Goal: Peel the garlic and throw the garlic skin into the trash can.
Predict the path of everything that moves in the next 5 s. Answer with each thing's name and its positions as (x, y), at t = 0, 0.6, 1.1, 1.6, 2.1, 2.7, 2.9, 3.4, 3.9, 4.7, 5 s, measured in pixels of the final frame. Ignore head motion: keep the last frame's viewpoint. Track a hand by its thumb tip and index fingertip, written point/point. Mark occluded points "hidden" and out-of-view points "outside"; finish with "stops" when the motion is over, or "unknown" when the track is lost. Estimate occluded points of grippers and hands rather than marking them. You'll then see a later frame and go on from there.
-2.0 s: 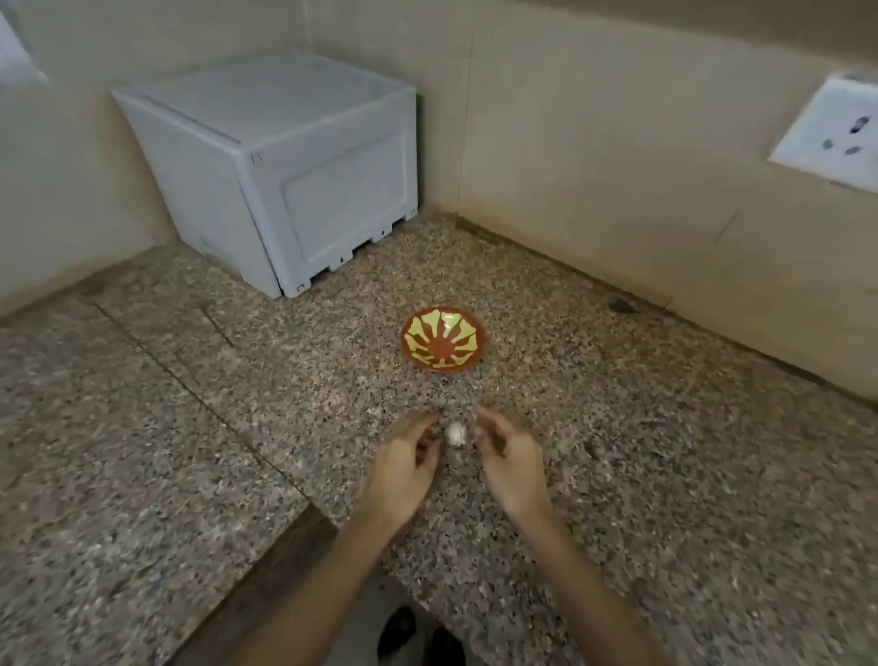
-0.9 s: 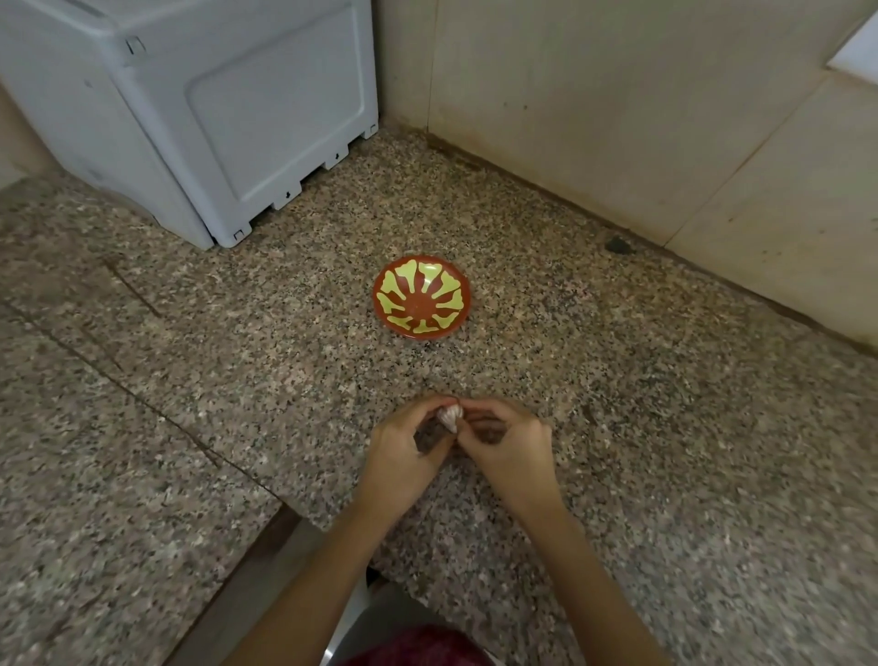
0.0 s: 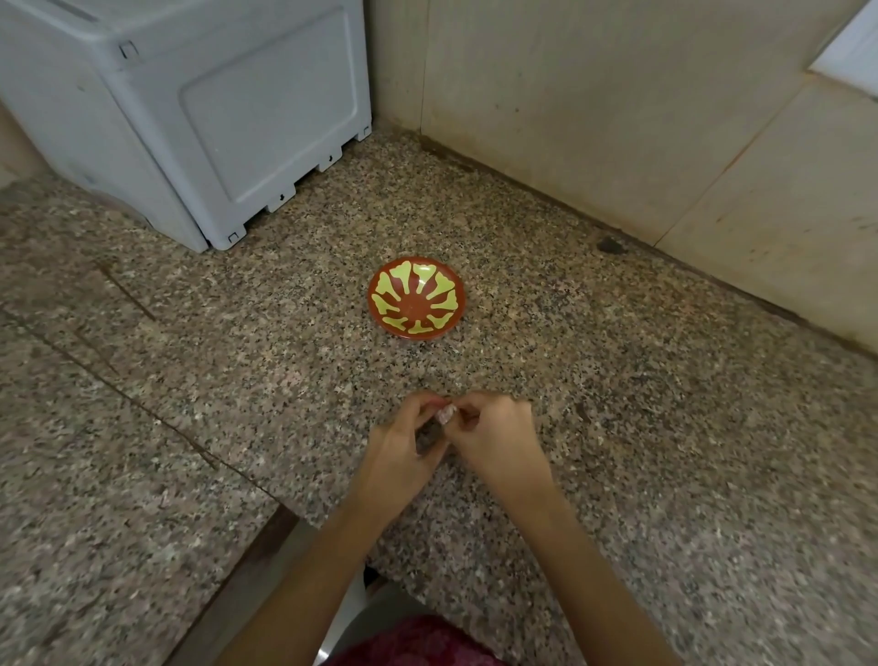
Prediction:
white garlic bulb: (446, 413) (438, 403) (438, 392) stops
small garlic clove: hidden (480, 401) (496, 423) (503, 430) (506, 433) (516, 434) (514, 434) (511, 438) (511, 436) (522, 438) (524, 433)
left hand: (447, 437)/(439, 400) (433, 428)/(437, 389) (468, 472)/(476, 441) (473, 469)/(473, 431) (479, 443)/(490, 418) (507, 445)/(516, 426) (504, 445)/(515, 427) (501, 447)/(513, 432) (504, 448)/(510, 438) (498, 436)/(505, 423) (503, 437)/(517, 422)
right hand: (458, 416)/(448, 414) (484, 411)/(482, 398) (496, 428)/(499, 421) (504, 431)/(502, 425) (513, 433)/(509, 428) (526, 433)/(524, 431) (523, 437)/(521, 431) (519, 445)/(515, 435) (520, 437)/(518, 435) (530, 441)/(526, 434) (531, 437)/(529, 430)

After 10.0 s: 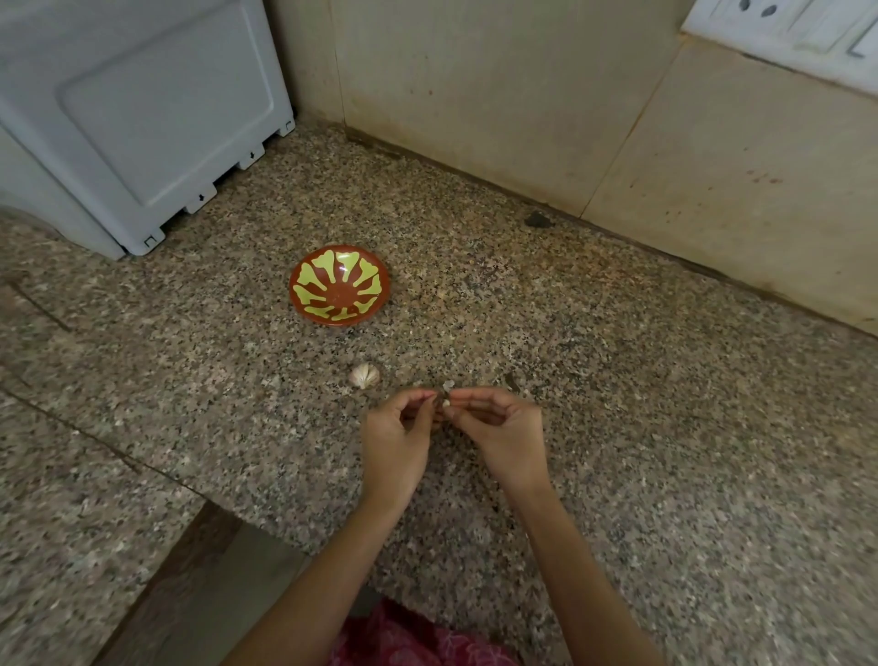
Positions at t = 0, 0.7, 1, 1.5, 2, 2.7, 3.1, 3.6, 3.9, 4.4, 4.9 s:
small garlic clove: (446, 402) (451, 406) (449, 403) (430, 331) stops
papery garlic skin: (447, 384) (447, 384) (447, 384) (447, 384) (444, 396) (440, 412) (459, 427) (492, 395) (395, 441) outside outside
left hand: (431, 398)/(438, 388) (436, 411)/(443, 384) (436, 406)/(446, 385) (400, 415)/(409, 395) (382, 429)/(393, 402) (382, 434)/(394, 409) (382, 436)/(395, 414) (377, 436)/(392, 416) (292, 504)/(308, 485) outside outside
right hand: (448, 413)/(453, 394) (457, 416)/(457, 393) (458, 407)/(457, 389) (439, 337)/(433, 327) (458, 398)/(441, 366) (496, 442)/(429, 417) (492, 451)/(458, 436) (496, 403)/(495, 391) (400, 448)/(395, 433) outside outside

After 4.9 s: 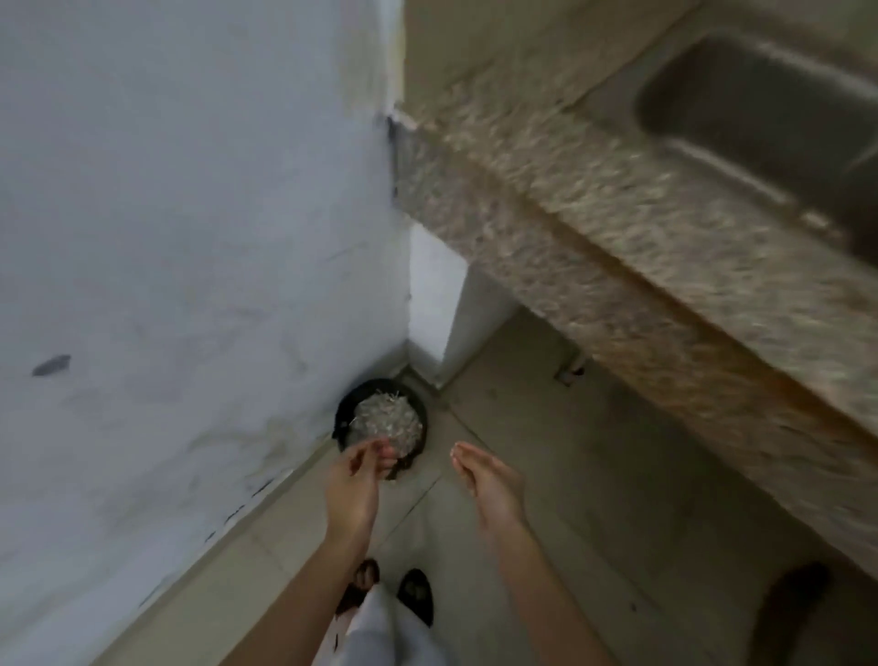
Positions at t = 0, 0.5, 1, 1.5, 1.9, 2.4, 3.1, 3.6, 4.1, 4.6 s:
papery garlic skin: (456, 450) (382, 413) hidden hidden hidden hidden hidden hidden hidden hidden
left hand: (372, 448)/(389, 443) (321, 444)/(333, 438) (331, 433)/(339, 429) (399, 409)/(412, 406) (865, 603)/outside outside outside outside outside outside
right hand: (452, 460)/(454, 451) (391, 420)/(385, 417) (387, 418)/(384, 419) (455, 423)/(449, 413) outside unknown

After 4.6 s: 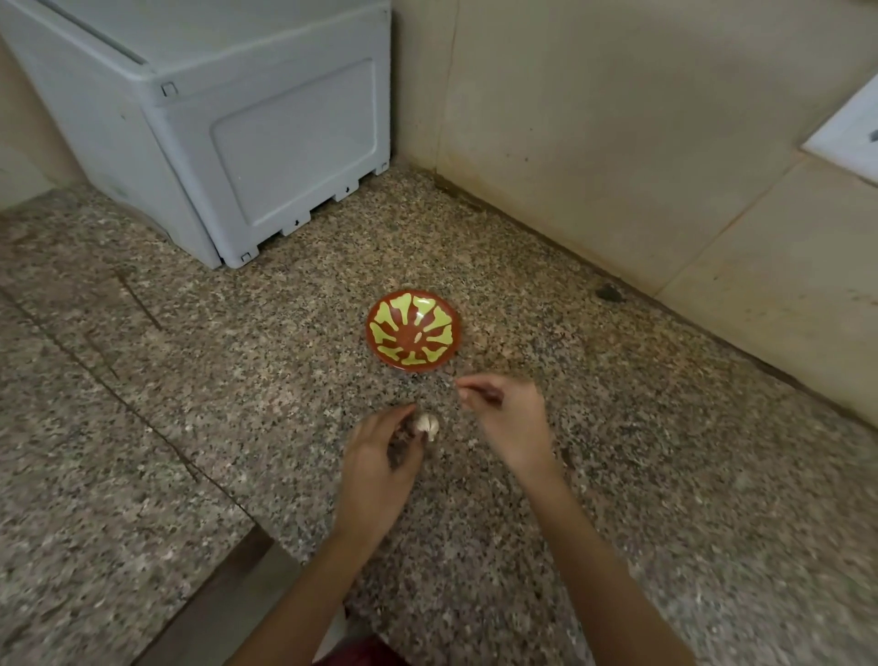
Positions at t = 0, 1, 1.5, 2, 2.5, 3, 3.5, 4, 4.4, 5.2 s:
white garlic bulb: (427, 426) (439, 442) (437, 442) (435, 439) (433, 438) (431, 432) (420, 420) stops
small garlic clove: hidden hidden hidden hidden hidden (456, 444) (482, 467) (479, 471) (476, 474) (487, 493)
left hand: (420, 439)/(414, 403) (432, 451)/(438, 428) (432, 451)/(435, 433) (430, 449)/(434, 433) (431, 447)/(433, 431) (424, 441)/(426, 420) (425, 487)/(431, 461) (425, 498)/(432, 467) (439, 487)/(452, 465) (469, 494)/(485, 489)
right hand: (465, 396)/(458, 381) (447, 439)/(442, 428) (445, 449)/(442, 434) (446, 446)/(440, 430) (451, 445)/(445, 426) (456, 456)/(456, 434) (488, 474)/(476, 459) (498, 485)/(480, 461) (483, 479)/(478, 462) (493, 504)/(492, 487)

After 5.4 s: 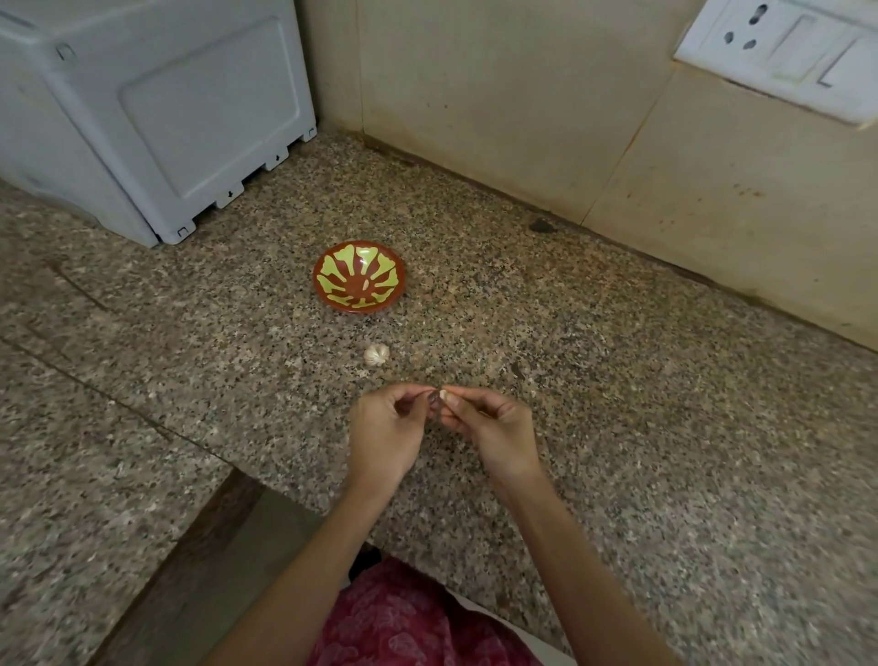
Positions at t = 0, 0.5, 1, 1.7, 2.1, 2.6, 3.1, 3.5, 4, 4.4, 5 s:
small garlic clove: (442, 394) (443, 386) (450, 384) (451, 388) (450, 379) (450, 384) (455, 385) (450, 382) (449, 377) (444, 391) (458, 399)
right hand: (448, 405)/(445, 391) (443, 399)/(443, 381) (451, 399)/(452, 384) (454, 396)/(452, 387) (455, 388)/(456, 375) (455, 393)/(452, 379) (461, 383)/(457, 377) (452, 378)/(451, 375) (449, 378)/(449, 371) (446, 391)/(444, 384) (458, 401)/(458, 396)

